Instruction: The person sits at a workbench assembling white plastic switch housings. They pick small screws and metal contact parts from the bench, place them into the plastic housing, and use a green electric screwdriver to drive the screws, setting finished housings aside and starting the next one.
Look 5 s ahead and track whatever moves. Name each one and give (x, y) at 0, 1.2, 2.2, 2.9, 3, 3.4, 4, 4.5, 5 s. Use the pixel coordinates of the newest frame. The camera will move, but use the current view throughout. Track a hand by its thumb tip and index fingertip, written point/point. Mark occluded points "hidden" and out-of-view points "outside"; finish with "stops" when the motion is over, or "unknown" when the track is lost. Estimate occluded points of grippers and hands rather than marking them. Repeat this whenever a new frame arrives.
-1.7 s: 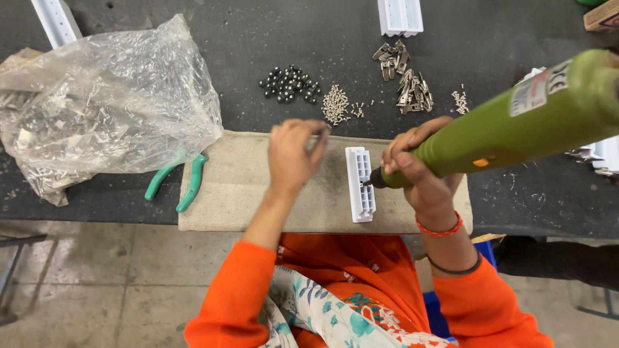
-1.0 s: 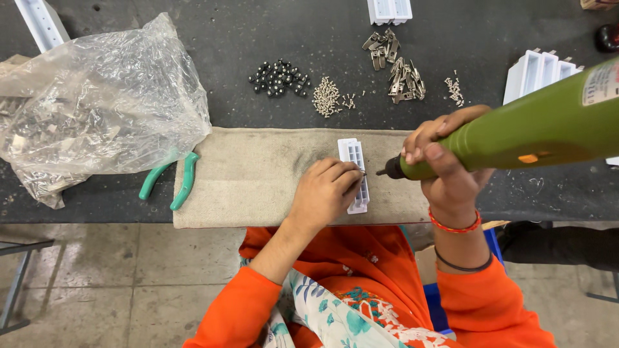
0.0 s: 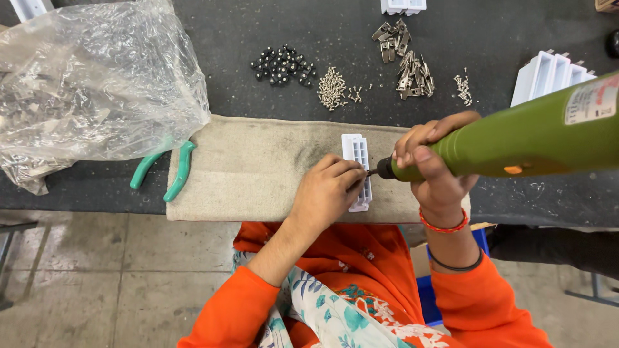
green electric screwdriver: (513, 138) (487, 154) outside outside outside (545, 140) (457, 111) (472, 71) outside
white plastic housing: (357, 172) (360, 173) (359, 171) (371, 168) (369, 166) (376, 158) (378, 158) (374, 160) (357, 163)
left hand: (360, 183)/(362, 172) (376, 207)/(356, 133) (360, 177)/(354, 154) (373, 176)/(366, 154) (373, 176)/(366, 151) (378, 171)/(376, 140) (380, 149)/(375, 140) (379, 161)/(371, 140) (365, 168)/(350, 146)
right hand: (423, 147)/(438, 137) (414, 146)/(428, 136) (522, 122)/(532, 105) (486, 132)/(496, 116) (484, 131)/(496, 116) (471, 125)/(482, 114) (470, 77)/(464, 71) (446, 84)/(439, 82) (483, 151)/(474, 145)

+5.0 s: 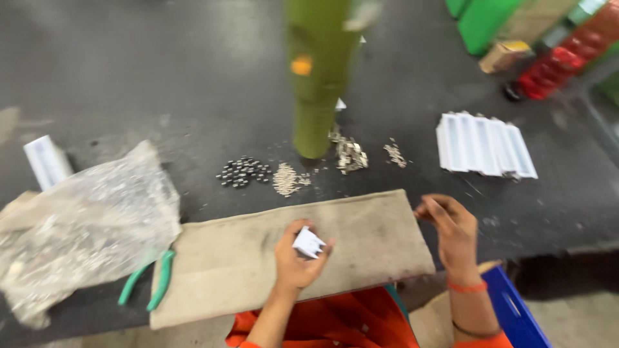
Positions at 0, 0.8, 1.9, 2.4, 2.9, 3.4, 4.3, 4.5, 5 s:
white plastic housing: (309, 243) (302, 242) (322, 254) (323, 253) (322, 253) (322, 259) stops
metal spring clip: hidden (366, 161) (370, 200) (355, 228) (331, 256) (330, 260) (327, 266) stops
left hand: (330, 242)/(312, 225) (326, 240)/(305, 224) (344, 251)/(324, 234) (345, 252)/(324, 233) (335, 263)/(324, 235) (337, 258)/(324, 235) (348, 264)/(323, 239) stops
right hand: (433, 203)/(425, 199) (372, 167)/(376, 164) (366, 200)/(369, 196) (354, 246)/(360, 228) (331, 268)/(338, 251) (326, 270)/(335, 257) (373, 179)/(371, 173) (342, 178)/(340, 173) (317, 172)/(321, 165)

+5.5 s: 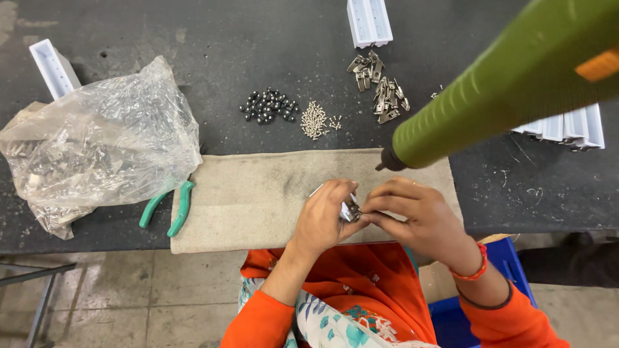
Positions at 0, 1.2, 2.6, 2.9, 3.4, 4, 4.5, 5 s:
green electric screwdriver: (517, 77) (517, 77) (528, 208) (521, 220) (497, 219) (550, 90) outside outside
white plastic housing: (346, 208) (349, 202) (356, 199) (358, 203) (356, 202) (341, 197) (352, 212) (357, 210)
metal spring clip: (353, 211) (357, 207) (363, 204) (365, 206) (364, 205) (352, 193) (362, 209) (368, 232)
left hand: (370, 219)/(353, 184) (378, 206)/(352, 180) (384, 206)/(359, 177) (387, 210)/(362, 179) (384, 208)/(362, 181) (363, 195)/(332, 164) (361, 221)/(350, 178) (382, 239)/(366, 215)
right hand: (371, 220)/(367, 210) (392, 150)/(389, 144) (469, 211)/(475, 186) (471, 219)/(480, 187) (457, 223)/(465, 191) (468, 175)/(499, 144) (367, 224)/(370, 211) (348, 194)/(343, 173)

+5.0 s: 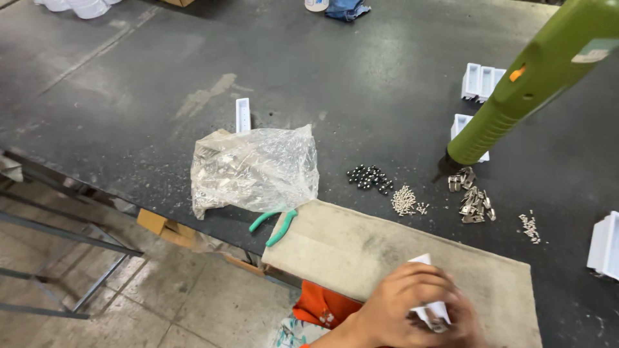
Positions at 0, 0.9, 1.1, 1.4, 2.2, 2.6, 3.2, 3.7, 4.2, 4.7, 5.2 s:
green electric screwdriver: (527, 82) (617, 235) (614, 272) (573, 282) (524, 275) (541, 260) (568, 104) stops
white plastic housing: (428, 295) (414, 271) (413, 273) (418, 274) (436, 274) (423, 274) (409, 272) (404, 270) (402, 271) stops
metal spring clip: hidden hidden hidden hidden hidden hidden hidden (470, 223) (471, 232) (433, 275) (413, 282)
left hand: (454, 329)/(445, 295) (432, 280)/(418, 253) (432, 282)/(418, 253) (430, 288)/(420, 252) (445, 288)/(432, 249) (439, 284)/(423, 252) (429, 282)/(414, 253) (423, 281)/(410, 253) (421, 282)/(408, 252) (423, 282)/(408, 254) (412, 289)/(406, 254)
right hand: (419, 279)/(418, 259) (524, 230)/(541, 211) (545, 271)/(540, 247) (599, 308)/(579, 266) (611, 288)/(560, 254) outside/(559, 230) (485, 227)/(481, 224) (478, 233)/(480, 221) (477, 239)/(480, 232) (433, 286)/(438, 274) (413, 302)/(426, 283)

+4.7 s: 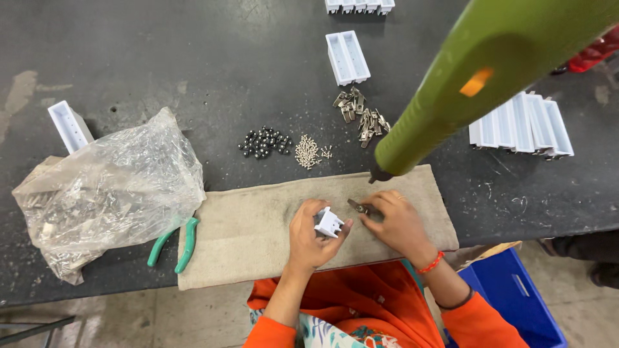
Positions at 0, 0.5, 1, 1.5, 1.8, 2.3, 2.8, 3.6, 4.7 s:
green electric screwdriver: (479, 72) (479, 72) (479, 72) (479, 72) (479, 72) (479, 72) (479, 72) (479, 72) (454, 202)
metal spring clip: (359, 207) (341, 227) (333, 227) (331, 232) (333, 234) (336, 233) (338, 232) (340, 229) (345, 225)
small silver screw: hidden hidden hidden hidden hidden (332, 155) (356, 220) (342, 224) (351, 225)
left hand: (350, 222)/(327, 204) (344, 232)/(326, 204) (339, 232)/(326, 205) (348, 228)/(328, 206) (348, 229)/(332, 207) (351, 230)/(334, 205) (354, 230)/(336, 205) (356, 233)/(338, 201) (359, 227)/(339, 198)
right hand: (362, 216)/(362, 204) (347, 244)/(351, 223) (336, 239)/(341, 223) (331, 243)/(337, 229) (369, 179)/(367, 174) (333, 156)/(335, 153) (362, 222)/(360, 213) (350, 227)/(347, 221) (458, 197)/(462, 180)

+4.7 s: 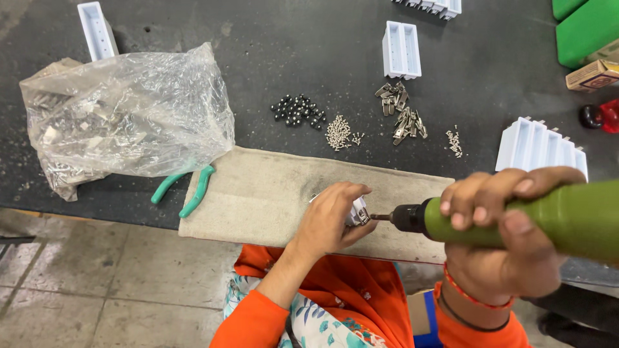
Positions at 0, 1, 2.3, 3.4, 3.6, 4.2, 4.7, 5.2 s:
green electric screwdriver: (537, 217) (510, 233) outside stops
white plastic housing: (357, 212) (362, 212) (355, 197) (406, 229) (590, 202) (584, 172) (573, 177) outside
metal spring clip: (363, 216) (368, 216) (362, 189) hidden hidden hidden hidden hidden
bunch of assembled white housings: (569, 159) (569, 159) (569, 159) (569, 159) (569, 159) (553, 164) (551, 168) outside
left hand: (375, 221)/(366, 188) (381, 222)/(371, 189) (371, 207)/(353, 162) (349, 229)/(343, 195) (348, 237)/(345, 213) (351, 227)/(344, 214) (344, 231)/(341, 216) (358, 229)/(352, 216)
right hand: (516, 216)/(521, 200) (502, 235)/(517, 211) (483, 209)/(499, 202) (416, 245)/(425, 225) (580, 219)/(601, 216) (538, 173)/(559, 169) (544, 177)/(553, 177) outside

